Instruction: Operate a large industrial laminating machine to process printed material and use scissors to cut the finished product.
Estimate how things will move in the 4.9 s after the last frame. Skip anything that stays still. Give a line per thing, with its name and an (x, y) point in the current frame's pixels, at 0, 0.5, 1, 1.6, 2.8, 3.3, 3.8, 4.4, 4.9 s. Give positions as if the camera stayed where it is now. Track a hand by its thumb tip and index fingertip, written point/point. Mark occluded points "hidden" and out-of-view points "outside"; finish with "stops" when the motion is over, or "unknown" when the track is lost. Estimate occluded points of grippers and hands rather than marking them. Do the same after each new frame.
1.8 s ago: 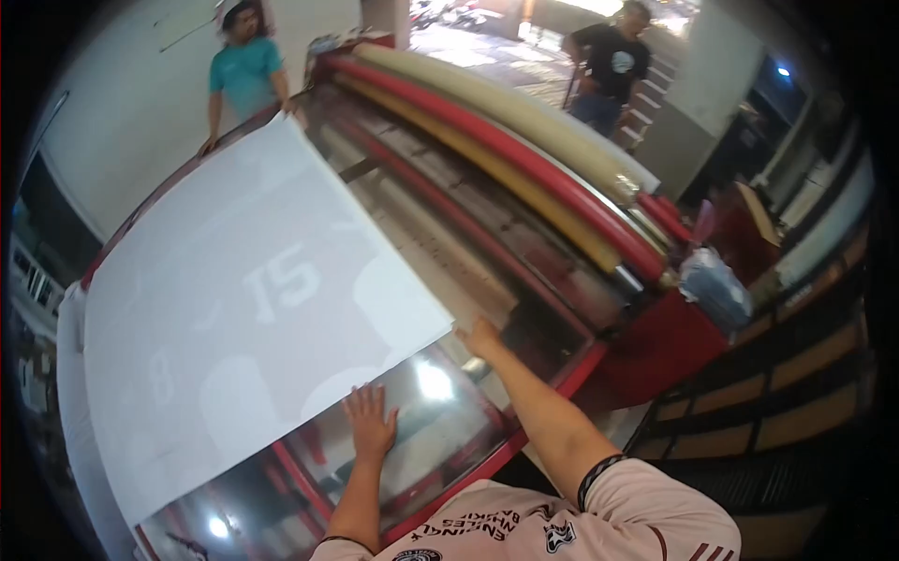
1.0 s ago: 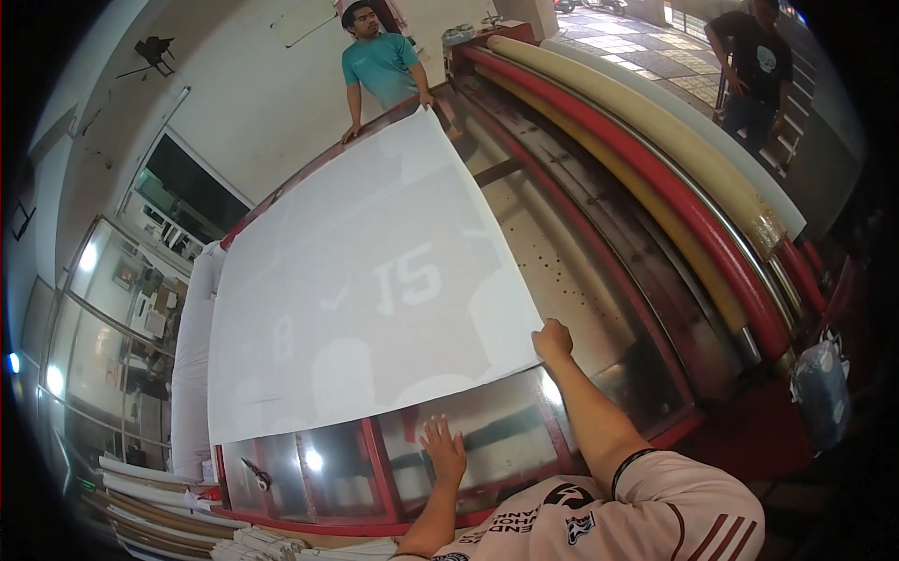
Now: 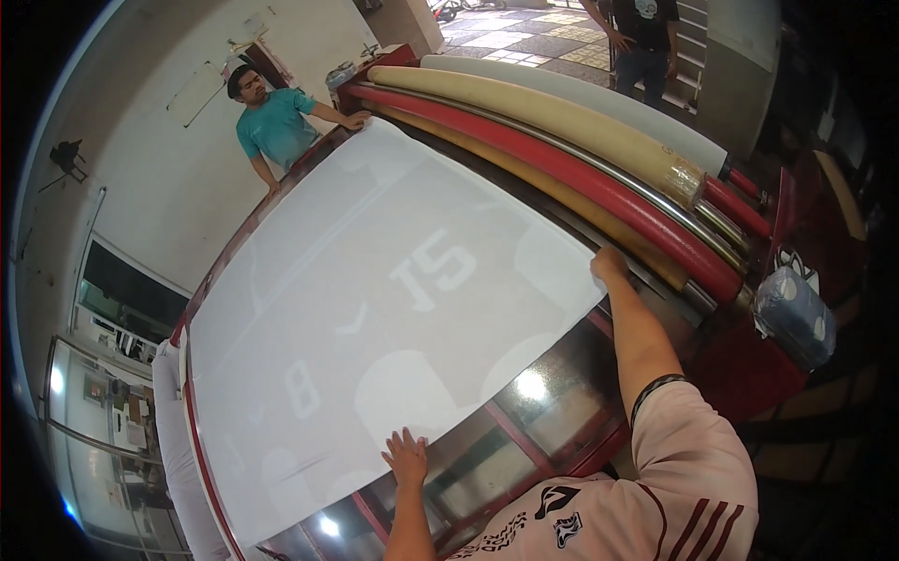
large white fabric sheet with faint numbers: (372, 309) (386, 308) (394, 304) hidden (397, 296) stops
right hand: (597, 262)/(603, 258) (569, 287)/(594, 265) unknown

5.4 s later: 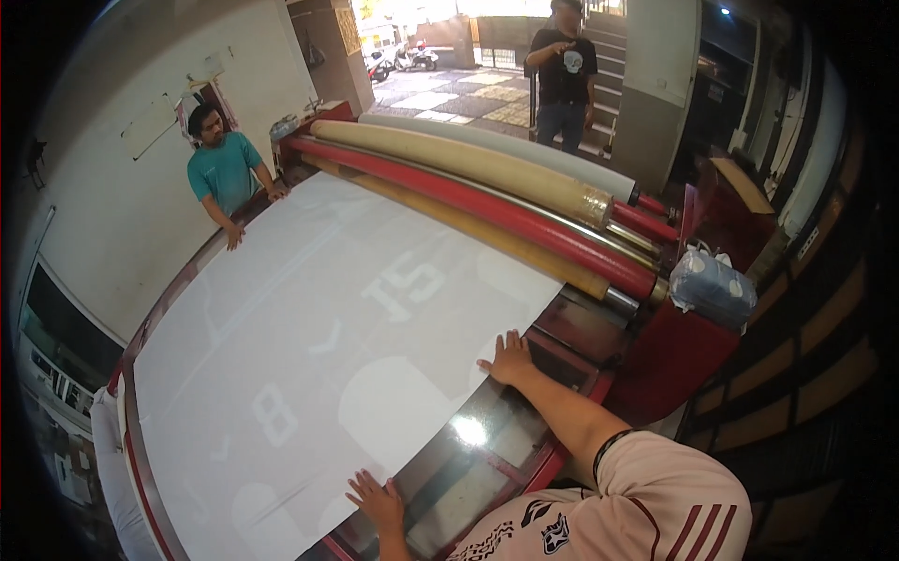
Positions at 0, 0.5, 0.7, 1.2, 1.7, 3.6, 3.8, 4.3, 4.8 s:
left hand: (391, 481)/(362, 472) (393, 481)/(369, 471) (394, 479)/(370, 469) (394, 477)/(372, 468) (396, 475)/(372, 466) (401, 469)/(376, 458) (402, 469)/(380, 457) (404, 469)/(378, 457) (404, 477)/(382, 466)
right hand: (479, 363)/(501, 335) (484, 361)/(509, 335) (485, 360)/(510, 334) (498, 418)/(509, 386) (498, 416)/(509, 386) unknown

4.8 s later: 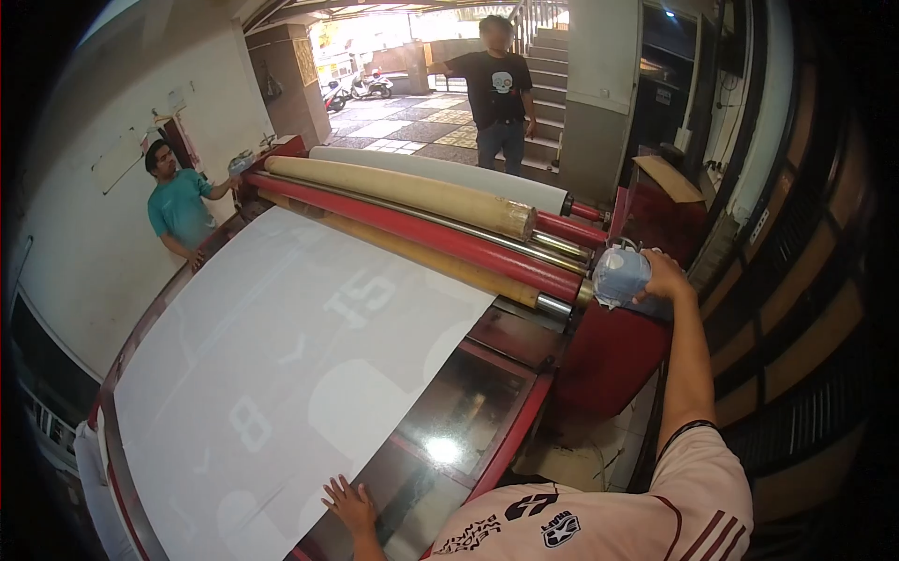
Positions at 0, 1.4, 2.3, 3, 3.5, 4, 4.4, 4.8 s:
long tan cardboard tube: (398, 187) (398, 187) (398, 187) (398, 187) (398, 187) (398, 187) (369, 187) (325, 216)
right hand: (640, 304)/(643, 256) (644, 295)/(643, 253) (640, 302)/(644, 252) (647, 296)/(646, 255) (649, 299)/(647, 250) (523, 209)/(530, 161) (523, 226)/(517, 195) (463, 267)/(451, 222)

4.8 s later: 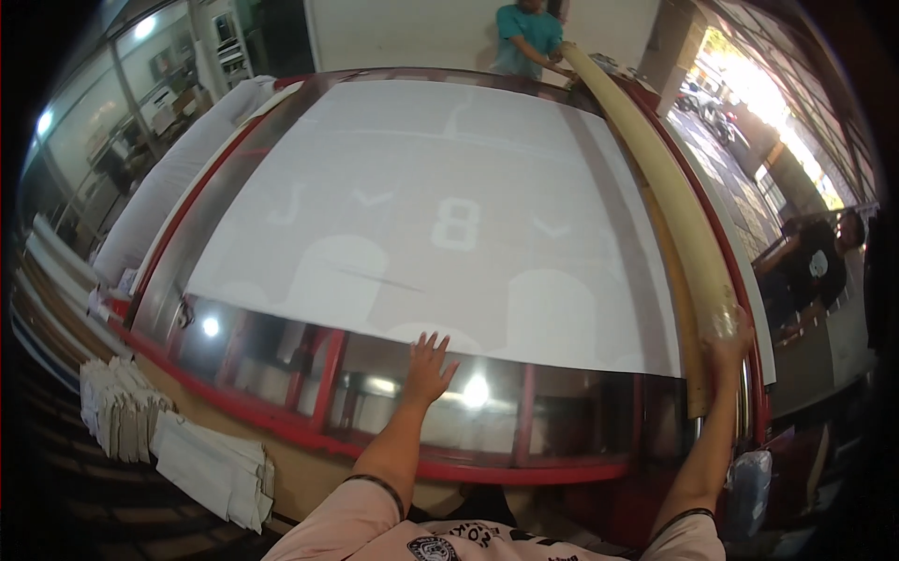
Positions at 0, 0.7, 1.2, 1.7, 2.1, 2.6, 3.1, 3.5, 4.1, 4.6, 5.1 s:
large white fabric sheet with faint numbers: (449, 213) (449, 213) (449, 213) (449, 213) (328, 192) (318, 192) (483, 216) stops
long tan cardboard tube: (671, 182) (362, 143) (303, 183) (277, 183) (276, 189) (276, 195) (295, 173) stops
left hand: (456, 361)/(447, 337) outside (173, 360)/(173, 349) (214, 283)/(212, 259) (203, 286)/(203, 261) (200, 282)/(205, 262) (218, 306)/(222, 287) (217, 292)/(218, 275) (374, 414)/(387, 390) (468, 353)/(467, 326) (460, 357)/(461, 335)
right hand: (710, 340)/(740, 306) (307, 236)/(328, 238) (253, 284)/(276, 291) (219, 307)/(251, 306) (212, 306)/(243, 304) (216, 307)/(241, 296) (225, 366)/(244, 352) (317, 494)/(353, 516) outside outside (731, 511)/(765, 488)

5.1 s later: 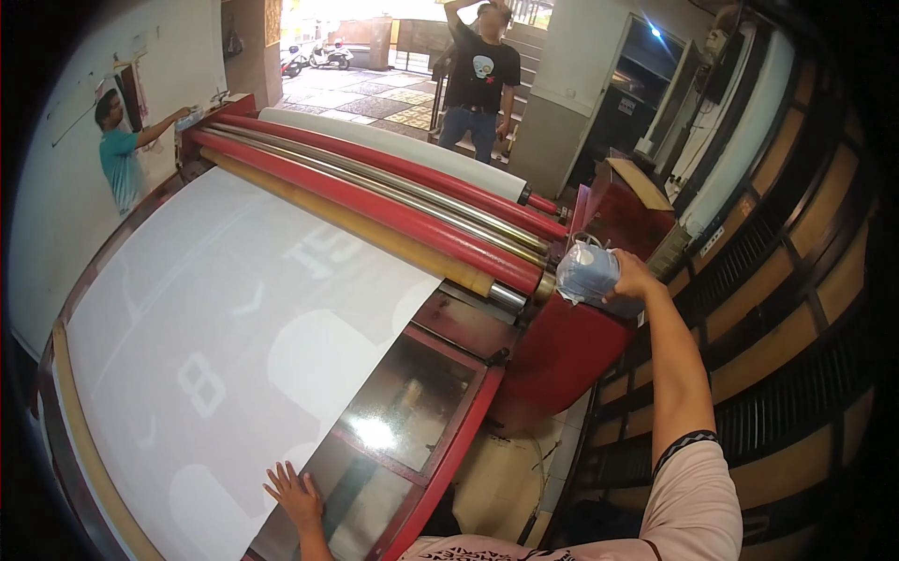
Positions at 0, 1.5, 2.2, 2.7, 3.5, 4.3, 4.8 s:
blue-gray taped weight block: (590, 273) outside hidden hidden hidden hidden hidden
left hand: (305, 477)/(285, 464) outside outside outside unknown
right hand: (608, 301)/(613, 255) outside unknown

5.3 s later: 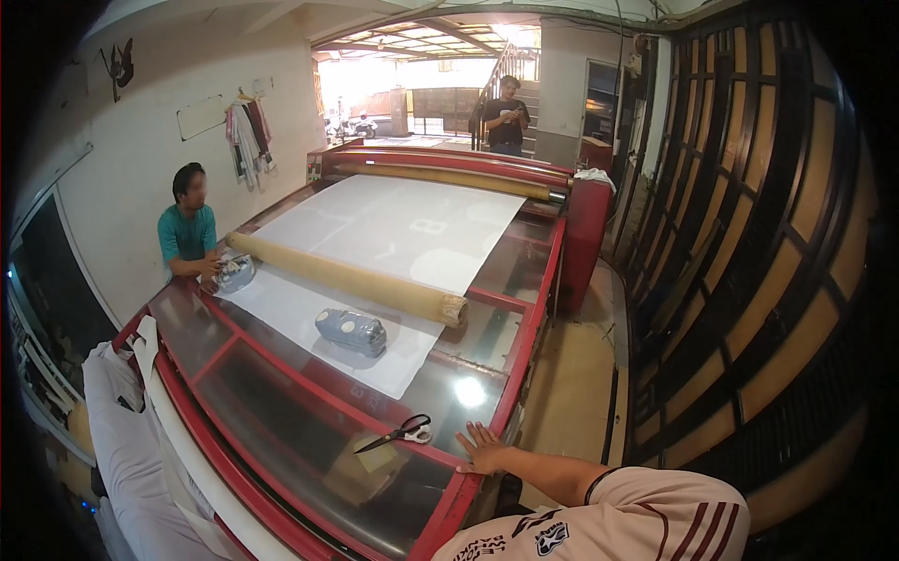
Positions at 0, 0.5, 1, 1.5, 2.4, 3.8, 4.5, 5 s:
rolled transfer paper with red jersey print: (183, 446) (183, 446) (183, 446) (183, 446) (195, 466) (235, 372) (314, 273) (373, 242)
left hand: (313, 524)/(321, 531) (310, 529)/(317, 537) (303, 543)/(309, 550) (298, 542)/(305, 549) (299, 547)/(305, 555) (342, 341)/(334, 358) (433, 225)/(426, 232) (477, 208)/(474, 210)

